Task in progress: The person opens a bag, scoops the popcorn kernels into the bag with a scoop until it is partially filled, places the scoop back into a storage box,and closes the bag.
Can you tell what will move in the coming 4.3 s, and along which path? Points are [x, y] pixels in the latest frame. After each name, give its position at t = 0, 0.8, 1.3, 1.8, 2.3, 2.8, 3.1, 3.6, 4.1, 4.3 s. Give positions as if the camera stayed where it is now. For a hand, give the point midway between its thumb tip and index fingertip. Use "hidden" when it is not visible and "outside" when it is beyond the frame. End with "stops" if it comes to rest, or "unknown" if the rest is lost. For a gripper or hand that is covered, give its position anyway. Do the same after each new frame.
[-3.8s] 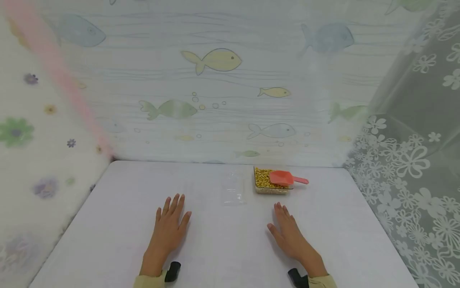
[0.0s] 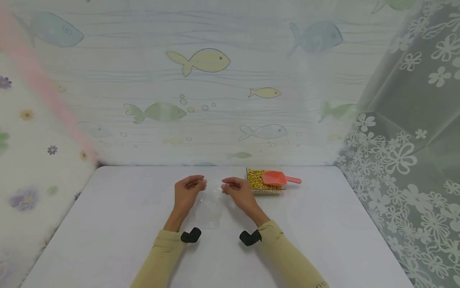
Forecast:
clear plastic zip bag: [211, 205] [218, 201] [228, 193] [230, 194] [230, 193] [231, 191] [233, 190] [234, 193] [231, 190] [231, 191]
left hand: [202, 180] [221, 181] [218, 178] [223, 188] [225, 189] [227, 190] [228, 192] [229, 192] [227, 191] [224, 191]
right hand: [221, 184] [230, 192] [237, 191] [235, 194] [229, 199] [229, 199] [230, 199] [236, 196] stops

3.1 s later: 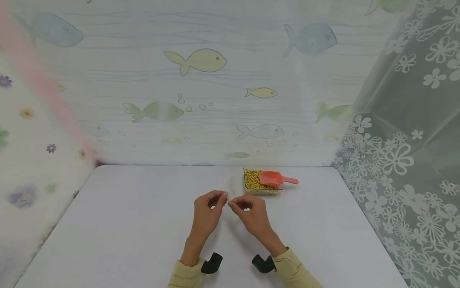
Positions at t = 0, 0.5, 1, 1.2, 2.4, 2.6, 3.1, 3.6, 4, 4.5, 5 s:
clear plastic zip bag: [231, 193] [232, 196] [229, 194] [229, 194] [228, 195] [228, 196] [228, 197] [226, 197] [227, 197] [224, 198] [222, 202]
left hand: [226, 194] [227, 195] [225, 193] [222, 194] [222, 185] [221, 185] [217, 188] [217, 192] [218, 192] [213, 191] [210, 197]
right hand: [227, 202] [233, 198] [229, 198] [232, 196] [231, 196] [231, 197] [236, 194] [231, 197] [231, 193] [230, 196] [228, 198]

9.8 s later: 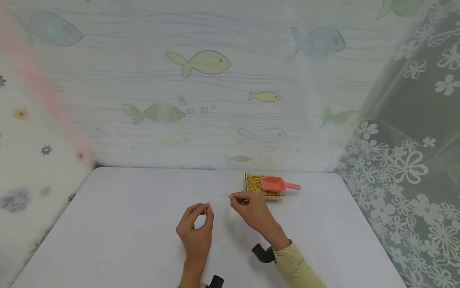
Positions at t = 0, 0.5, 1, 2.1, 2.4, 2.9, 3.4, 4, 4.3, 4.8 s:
clear plastic zip bag: [220, 206] [222, 208] [226, 219] [227, 226] stops
left hand: [208, 206] [208, 208] [211, 219] [211, 221] [210, 220] [206, 221] [211, 221] stops
right hand: [227, 199] [229, 200] [233, 206] [280, 206] [290, 205] [302, 200] [300, 188] [297, 184] [295, 182] [296, 180]

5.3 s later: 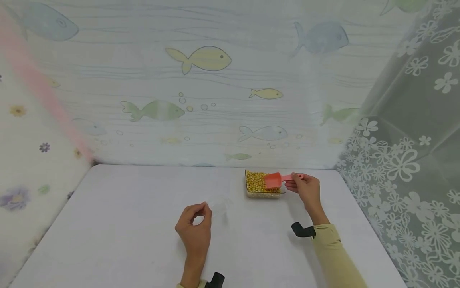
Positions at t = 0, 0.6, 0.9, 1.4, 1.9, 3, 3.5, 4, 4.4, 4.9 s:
pink plastic scoop: [277, 180] [274, 183] [274, 182] [274, 180] [276, 179] [267, 181] [253, 190] [241, 195] [236, 198] [233, 201]
portion of yellow popcorn kernels: hidden hidden hidden [266, 180] [270, 179] [262, 182] [248, 191] [237, 198] [231, 201] [229, 204]
right hand: [290, 175] [287, 179] [288, 180] [289, 182] [291, 182] [283, 182] [270, 187] [258, 190] [254, 192] [250, 194]

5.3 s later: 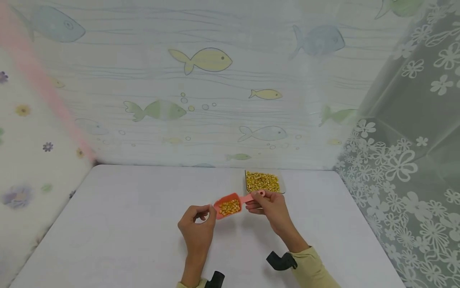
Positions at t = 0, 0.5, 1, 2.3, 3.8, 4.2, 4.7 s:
pink plastic scoop: [232, 204] [231, 203] [230, 204] [234, 200] [286, 180] [282, 180] [279, 182]
portion of yellow popcorn kernels: [229, 208] [220, 214] hidden [214, 209] stops
right hand: [248, 194] [244, 193] [241, 194] [248, 194] [302, 179] [292, 174] [291, 177]

